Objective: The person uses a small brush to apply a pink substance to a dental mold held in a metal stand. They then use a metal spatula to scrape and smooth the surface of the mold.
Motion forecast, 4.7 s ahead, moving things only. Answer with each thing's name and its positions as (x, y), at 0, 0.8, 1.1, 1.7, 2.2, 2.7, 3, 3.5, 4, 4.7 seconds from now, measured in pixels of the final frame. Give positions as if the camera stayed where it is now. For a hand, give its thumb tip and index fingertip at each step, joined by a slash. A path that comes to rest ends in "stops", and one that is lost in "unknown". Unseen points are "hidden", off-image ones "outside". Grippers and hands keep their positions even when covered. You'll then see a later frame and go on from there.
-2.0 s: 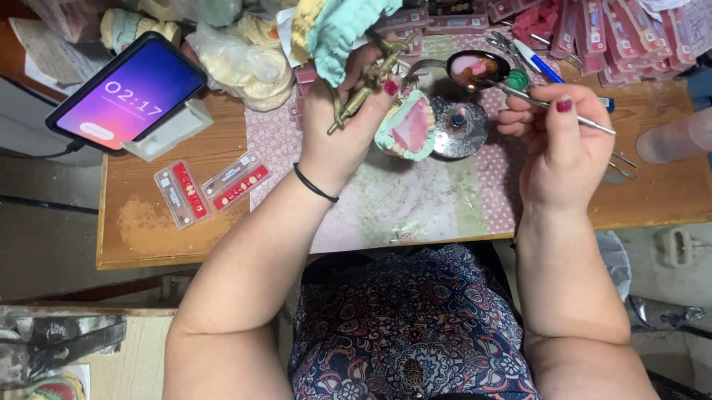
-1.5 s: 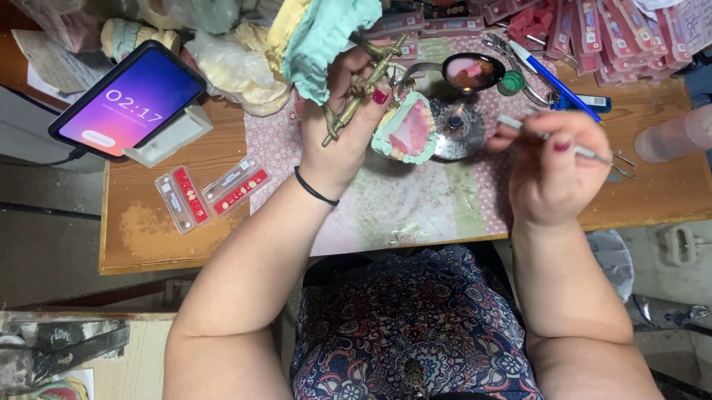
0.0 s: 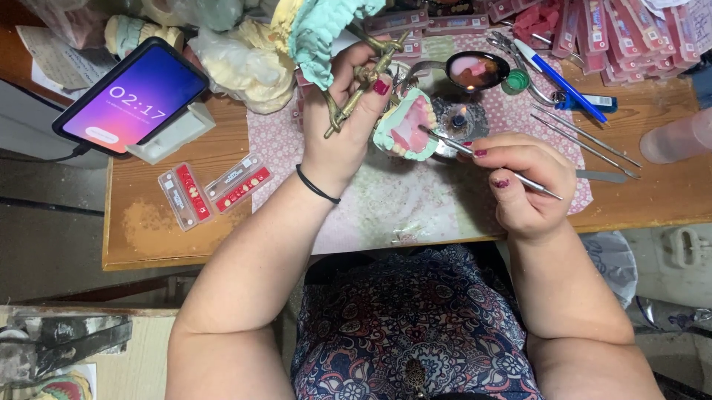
brass articulator with dental casts: (365, 82) (352, 146) (344, 166) (342, 167) (342, 172) (349, 168) (345, 159) (340, 139) (343, 168) (339, 169)
metal wax spatula: (491, 162) (551, 104) (554, 108) (530, 149) (487, 175) (515, 166) (548, 104) (549, 111) (473, 164) (494, 164)
left hand: (385, 82)/(378, 46) (411, 205)/(394, 133) (370, 262)/(322, 114) (321, 143)/(347, 121) (303, 125)/(361, 148) (323, 116)/(367, 149) (372, 182)/(340, 127) (364, 155)/(334, 107) (367, 162)/(320, 120) (363, 171)/(316, 135)
right hand: (499, 171)/(480, 160) (558, 89)/(537, 91) (568, 99)/(544, 99) (545, 144)/(521, 144) (495, 180)/(477, 175) (522, 171)/(501, 161) (559, 93)/(541, 94) (562, 102)/(541, 101) (472, 176)/(460, 164) (493, 170)/(475, 161)

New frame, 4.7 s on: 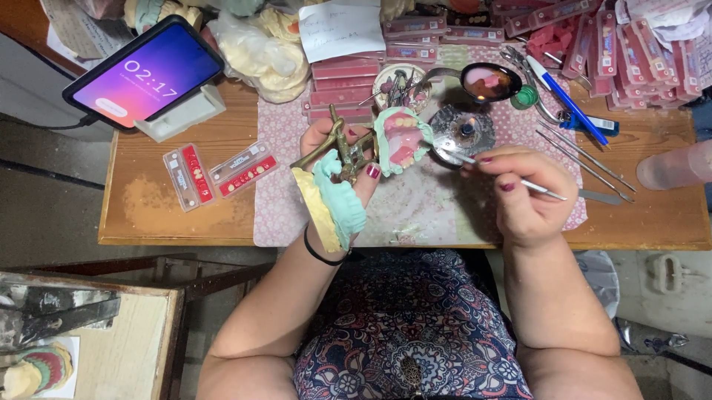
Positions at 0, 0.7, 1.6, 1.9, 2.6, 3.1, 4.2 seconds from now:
metal wax spatula: (501, 173) (558, 125) (481, 180) (525, 155) (519, 162) (474, 187) (476, 184)
left hand: (372, 169)/(330, 128) (375, 165)/(336, 131) (372, 167)/(333, 135) (371, 165)/(333, 133) (376, 166)/(338, 134) (375, 157)/(343, 125) (367, 150)/(340, 123)
right hand: (500, 179)/(482, 169) (572, 119)/(553, 116) (486, 191)/(474, 179) (529, 159)/(513, 149) (522, 167)/(505, 155) (477, 200)/(462, 186) (475, 202)/(467, 186)

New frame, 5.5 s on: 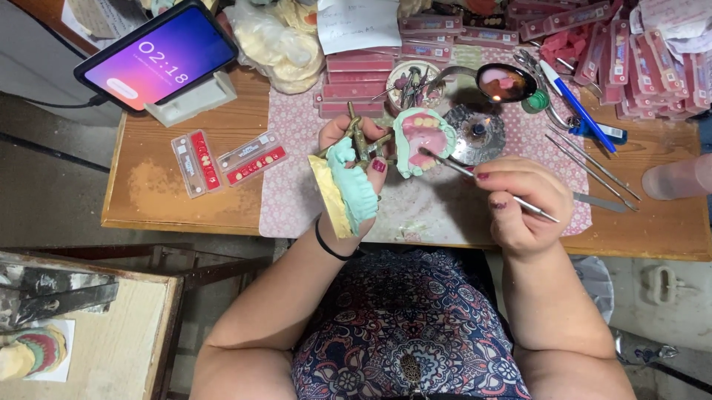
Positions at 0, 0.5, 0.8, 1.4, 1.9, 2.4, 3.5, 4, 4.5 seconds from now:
metal wax spatula: (489, 186) (566, 130) (568, 133) (481, 194) (486, 190) (565, 127) (486, 184) stops
left hand: (394, 148)/(360, 119) (360, 142)/(348, 123) (388, 148)/(354, 122) (386, 154)/(360, 125) (399, 151)/(375, 124) (383, 157)/(353, 123) (405, 146)/(364, 126) (397, 148)/(364, 124) (379, 149)/(354, 124)
right hand: (492, 198)/(480, 184) (581, 124)/(564, 123) (582, 128)/(567, 123) (487, 208)/(476, 195) (492, 203)/(480, 192) (578, 118)/(560, 119) (492, 197)/(478, 184) (497, 199)/(483, 186) (482, 205)/(471, 188)

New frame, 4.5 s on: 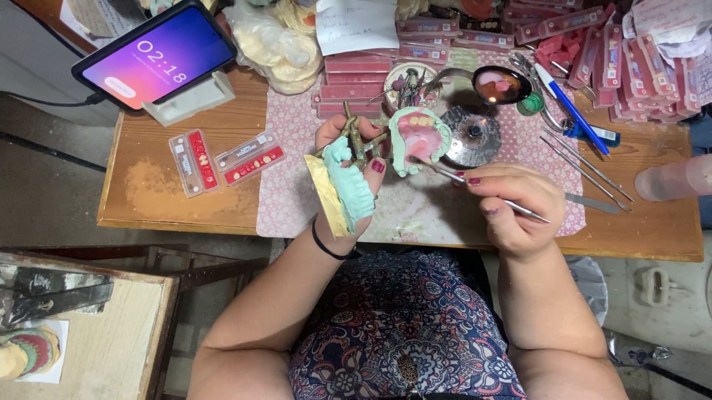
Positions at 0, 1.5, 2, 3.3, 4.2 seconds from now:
brass articulator with dental casts: (359, 153) (408, 118) (403, 109) stops
metal wax spatula: (482, 189) (574, 144) (520, 170) (547, 152) (553, 173)
left hand: (379, 150)/(354, 125) (409, 136)/(429, 124) (408, 128)/(420, 94) (405, 129)/(423, 103) (402, 126)/(421, 101)
right hand: (481, 205)/(470, 189) (589, 142)/(569, 138) (534, 179)/(513, 172) (565, 150)/(545, 150) (562, 174)/(540, 169)

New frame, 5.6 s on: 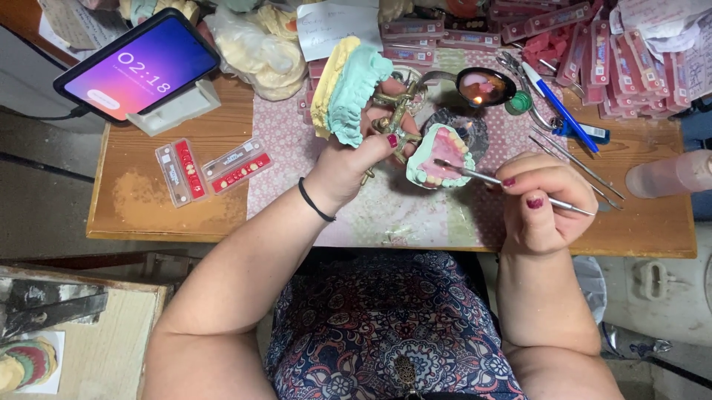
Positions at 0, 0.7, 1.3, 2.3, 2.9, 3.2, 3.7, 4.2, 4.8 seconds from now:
metal wax spatula: (514, 188) (561, 127) (525, 188) (581, 210) (568, 120) (573, 174) (519, 190) (508, 198) (492, 204)
left hand: (396, 140)/(403, 96) (396, 140)/(402, 98) (403, 141)/(404, 100) (401, 143)/(398, 94) (405, 133)/(383, 71) (405, 124)/(387, 72) (397, 137)/(378, 88) stops
right hand: (529, 194)/(509, 186) (573, 116)/(557, 118) (539, 192)/(522, 184) (582, 206)/(557, 193) (585, 114)/(569, 111) (579, 172)/(558, 160) (533, 199)/(515, 186) (510, 215)/(497, 196) (490, 224)/(481, 203)

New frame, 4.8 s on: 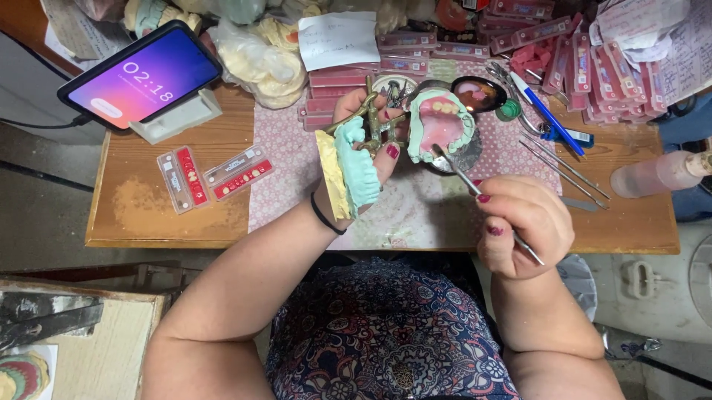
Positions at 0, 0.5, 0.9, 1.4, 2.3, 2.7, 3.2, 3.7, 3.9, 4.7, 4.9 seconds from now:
brass articulator with dental casts: (375, 136) (375, 133) (374, 130) (368, 127) (357, 121) (355, 122) (361, 132) (368, 139) stops
metal wax spatula: (488, 204) (477, 197) (545, 156) (556, 142) (523, 166) stops
left hand: (399, 142)/(378, 101) (397, 142)/(375, 101) (391, 141)/(364, 93) (387, 132)/(358, 89) (365, 131)/(356, 86) (366, 133)/(367, 92) (371, 141)/(364, 94) (375, 149)/(366, 99) (374, 150)/(365, 100) (408, 213)/(365, 90) (386, 146)/(354, 77)
right hand: (487, 223)/(477, 204) (477, 218)/(466, 196) (561, 174)/(546, 153) (561, 138)/(556, 135) (523, 169)/(515, 160) (552, 193)/(533, 197) (530, 166)/(569, 145) (533, 167)/(531, 172) (529, 166)/(528, 173) (510, 203)/(501, 206) (436, 289)/(413, 212)

